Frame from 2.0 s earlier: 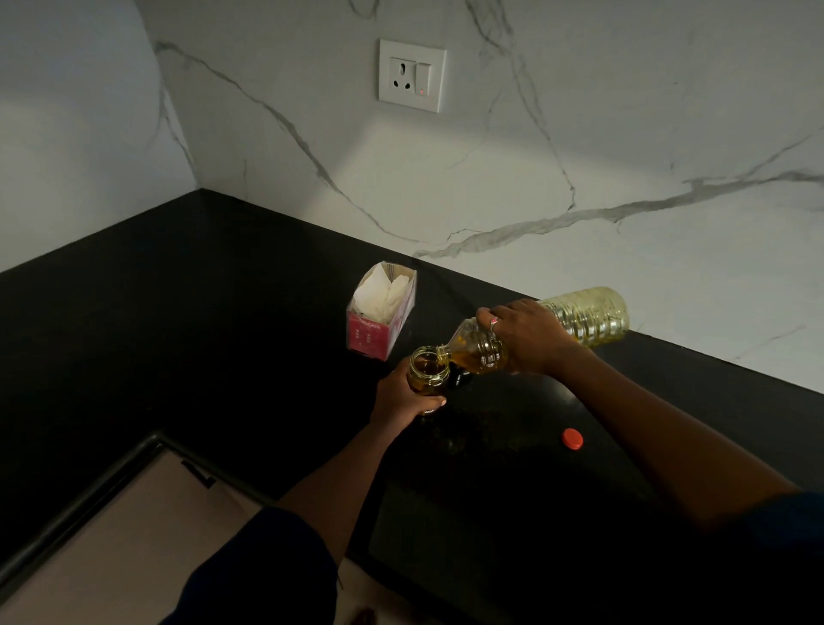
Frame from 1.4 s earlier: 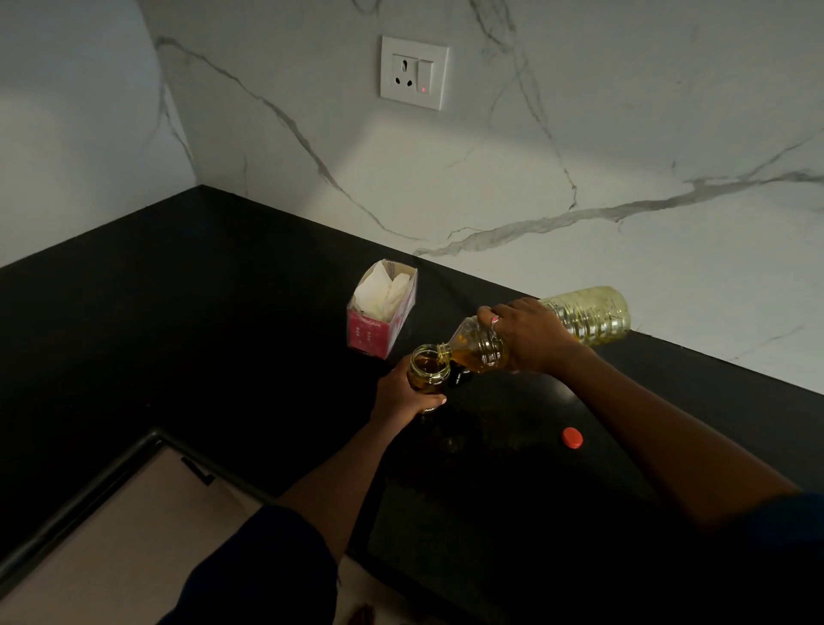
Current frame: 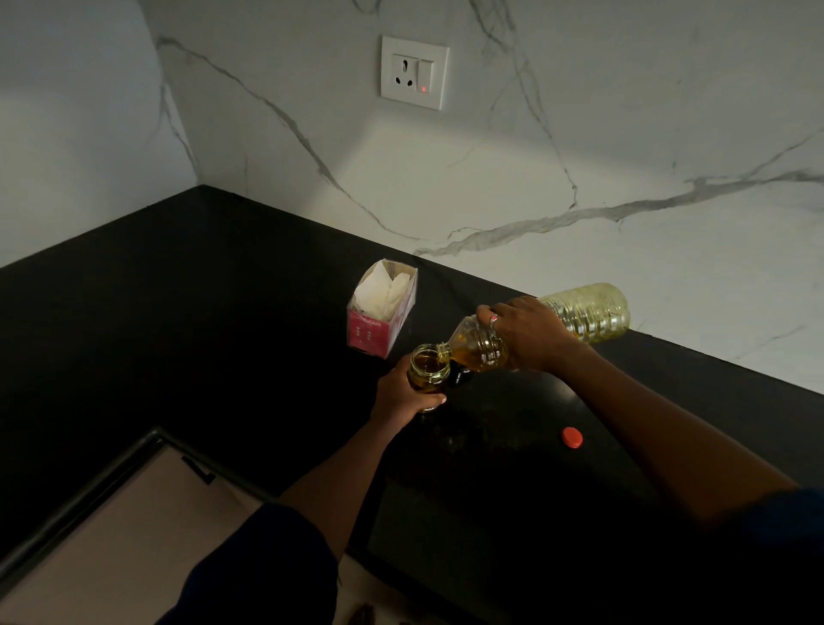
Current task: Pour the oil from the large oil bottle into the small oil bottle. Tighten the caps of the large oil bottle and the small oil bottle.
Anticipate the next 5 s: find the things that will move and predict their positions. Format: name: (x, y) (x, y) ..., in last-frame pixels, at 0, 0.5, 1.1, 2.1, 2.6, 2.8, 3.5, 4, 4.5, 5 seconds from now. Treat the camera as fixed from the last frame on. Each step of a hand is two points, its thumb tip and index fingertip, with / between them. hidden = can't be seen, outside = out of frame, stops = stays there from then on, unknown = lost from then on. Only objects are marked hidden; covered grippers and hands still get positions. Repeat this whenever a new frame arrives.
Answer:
large clear plastic oil bottle: (541, 329) (540, 328) (541, 327) (543, 357) (546, 362) (549, 364) (533, 326) stops
red bottle cap: (572, 437) (572, 437) (572, 437) (572, 437) (572, 437) (572, 437) (572, 437) (572, 437) (570, 437) (495, 371)
left hand: (446, 400)/(424, 362) (445, 400)/(423, 362) (446, 400)/(423, 360) (446, 401)/(423, 362) (447, 402)/(422, 361) (448, 402)/(423, 362) (448, 400)/(425, 360) (451, 399)/(427, 359) (457, 406)/(432, 366) (459, 413)/(432, 370)
right hand: (501, 363)/(477, 307) (499, 363)/(474, 306) (498, 363)/(475, 306) (501, 384)/(488, 317) (502, 389)/(492, 321) (505, 390)/(497, 324) (505, 322)/(545, 283) (516, 330)/(561, 299) (559, 451)/(560, 421) (494, 384)/(488, 363)

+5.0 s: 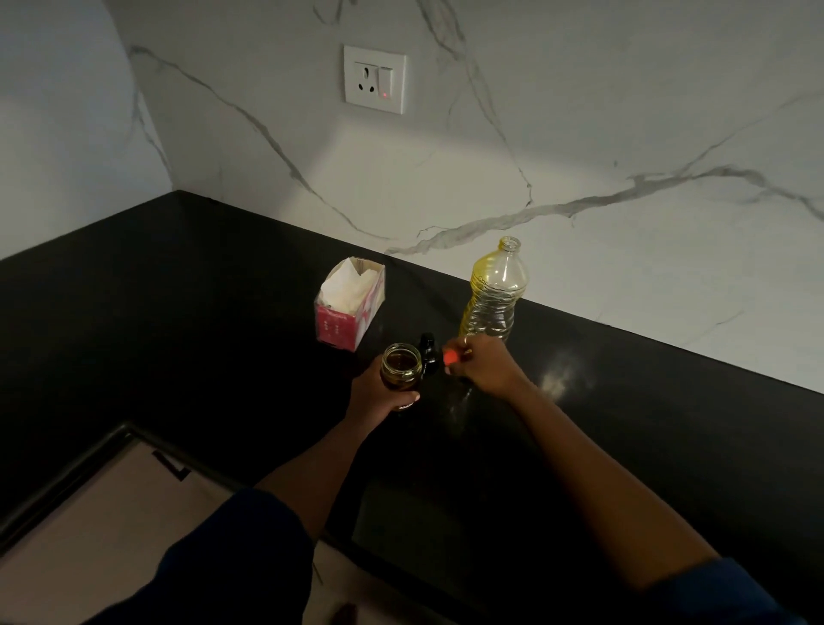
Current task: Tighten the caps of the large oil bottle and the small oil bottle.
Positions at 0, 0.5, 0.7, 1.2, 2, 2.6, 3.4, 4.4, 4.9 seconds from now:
red bottle cap: (452, 357) (448, 328) (451, 346) (505, 265) (513, 241) stops
small glass oil bottle: (402, 374) (396, 372) (394, 370) (393, 353) (388, 317) stops
left hand: (421, 399)/(396, 360) (419, 401)/(397, 364) (418, 398)/(395, 360) (427, 374)/(380, 322) (528, 291)/(496, 251) stops
right hand: (451, 369)/(446, 351) (457, 336)/(443, 322) (458, 354)/(448, 348) (519, 272)/(497, 255) (516, 244)/(497, 232) (516, 244)/(495, 238) (516, 237)/(507, 231) (510, 239)/(521, 235) (502, 230)/(526, 230)

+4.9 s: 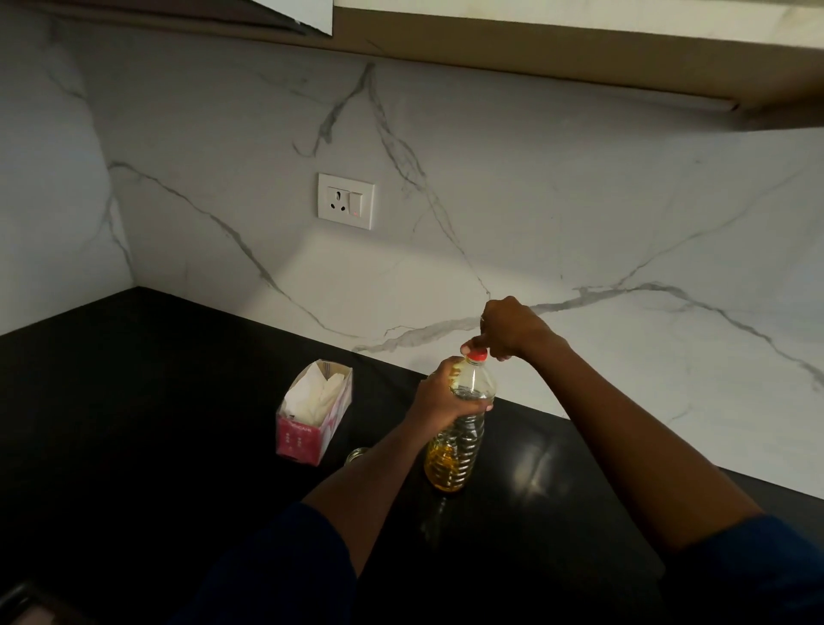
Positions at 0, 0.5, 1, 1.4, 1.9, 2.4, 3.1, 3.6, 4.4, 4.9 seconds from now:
small glass oil bottle: (358, 459) (358, 459) (358, 459) (358, 459) (346, 486) (344, 481) (344, 494) (339, 494) (344, 489) (346, 488)
black dispenser cap: (398, 467) (398, 467) (398, 467) (398, 467) (393, 464) (390, 463) (354, 461) (354, 466) (358, 470) (361, 462)
left hand: (492, 402)/(459, 357) (491, 402)/(459, 357) (492, 409)/(458, 355) (408, 404)/(386, 380) (384, 501)/(367, 452) (381, 509)/(366, 460) (380, 506)/(365, 460) (378, 508)/(364, 449) (377, 512)/(365, 471) (377, 515)/(367, 469)
right hand: (467, 342)/(490, 342) (469, 345)/(485, 338) (474, 359)/(474, 344) (415, 365)/(415, 342) (379, 454)/(390, 430) (383, 465)/(390, 445) (360, 484)/(346, 447) (371, 485)/(341, 461) (329, 466)/(363, 457) (356, 498)/(356, 456)

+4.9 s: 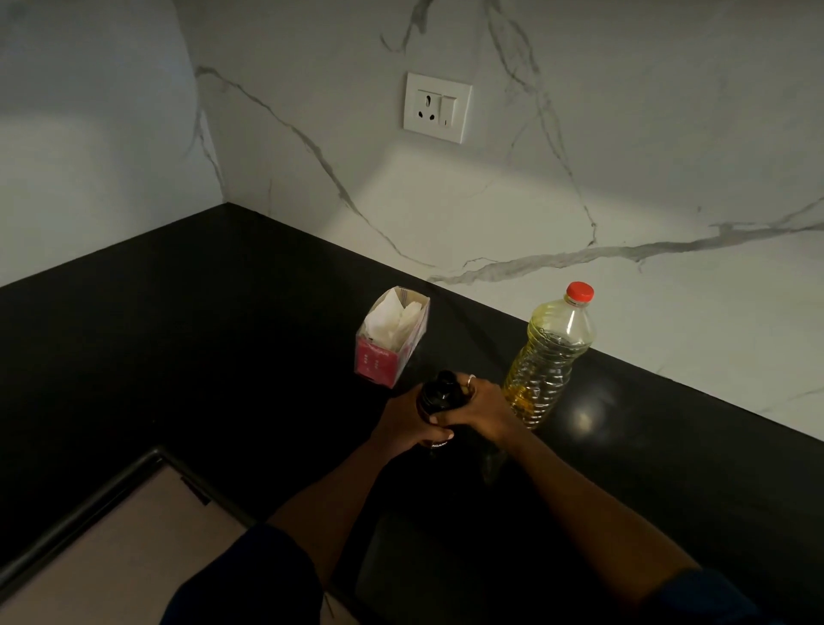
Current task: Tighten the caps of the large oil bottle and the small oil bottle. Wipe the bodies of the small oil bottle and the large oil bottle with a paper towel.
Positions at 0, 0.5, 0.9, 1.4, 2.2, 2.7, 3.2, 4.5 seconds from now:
small glass oil bottle: (436, 420) (435, 421) (437, 420) (437, 418) (431, 415) (423, 408) stops
black dispenser cap: (442, 393) (440, 392) (442, 390) (443, 389) (435, 390) (426, 385) stops
white paper towel: hidden hidden hidden hidden hidden hidden (388, 326) (445, 368)
left hand: (450, 443)/(441, 399) (443, 440)/(439, 398) (452, 436)/(441, 393) (451, 439)/(441, 394) (443, 434)/(426, 385) (432, 428)/(420, 375) (433, 429)/(420, 380) (439, 431)/(422, 388)
right hand: (432, 425)/(433, 386) (422, 425)/(434, 372) (419, 412)/(433, 379) (439, 401)/(430, 366) (412, 315)/(411, 305) (378, 316)/(370, 303) (381, 312)/(375, 310) (456, 369)/(448, 364)

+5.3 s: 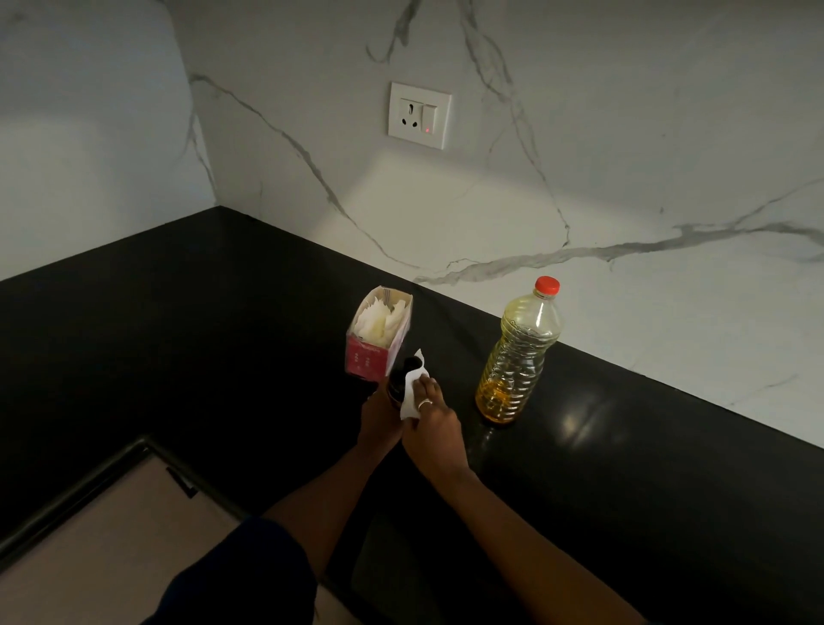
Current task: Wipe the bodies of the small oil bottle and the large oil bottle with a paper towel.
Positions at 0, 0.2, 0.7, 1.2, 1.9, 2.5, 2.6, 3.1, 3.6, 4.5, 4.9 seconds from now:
black dispenser cap: (404, 375) (407, 377) (406, 376) (413, 384) (417, 373) (406, 384) (407, 386) (410, 387) (410, 381) (411, 381) (418, 384)
white paper towel: (415, 385) (418, 383) (421, 386) (427, 385) (408, 401) (420, 388) (420, 382) (430, 394) (420, 375) (411, 361) (442, 384)
left hand: (416, 458)/(405, 426) (420, 409)/(417, 396) (418, 408)/(396, 380) (414, 413)/(401, 384) (404, 418)/(418, 411) (416, 408)/(399, 381) (422, 420)/(406, 384) (422, 429)/(415, 385) (428, 429)/(413, 372) (435, 417)/(410, 377) (434, 427)/(421, 360)
right hand: (411, 414)/(418, 373) (419, 414)/(425, 371) (409, 419)/(423, 380) (427, 415)/(433, 375) (406, 445)/(400, 423) (427, 409)/(429, 378) (429, 404)/(427, 388) (436, 411)/(430, 421) (431, 394)/(426, 403) (428, 364)/(427, 386) (451, 388)/(442, 389)

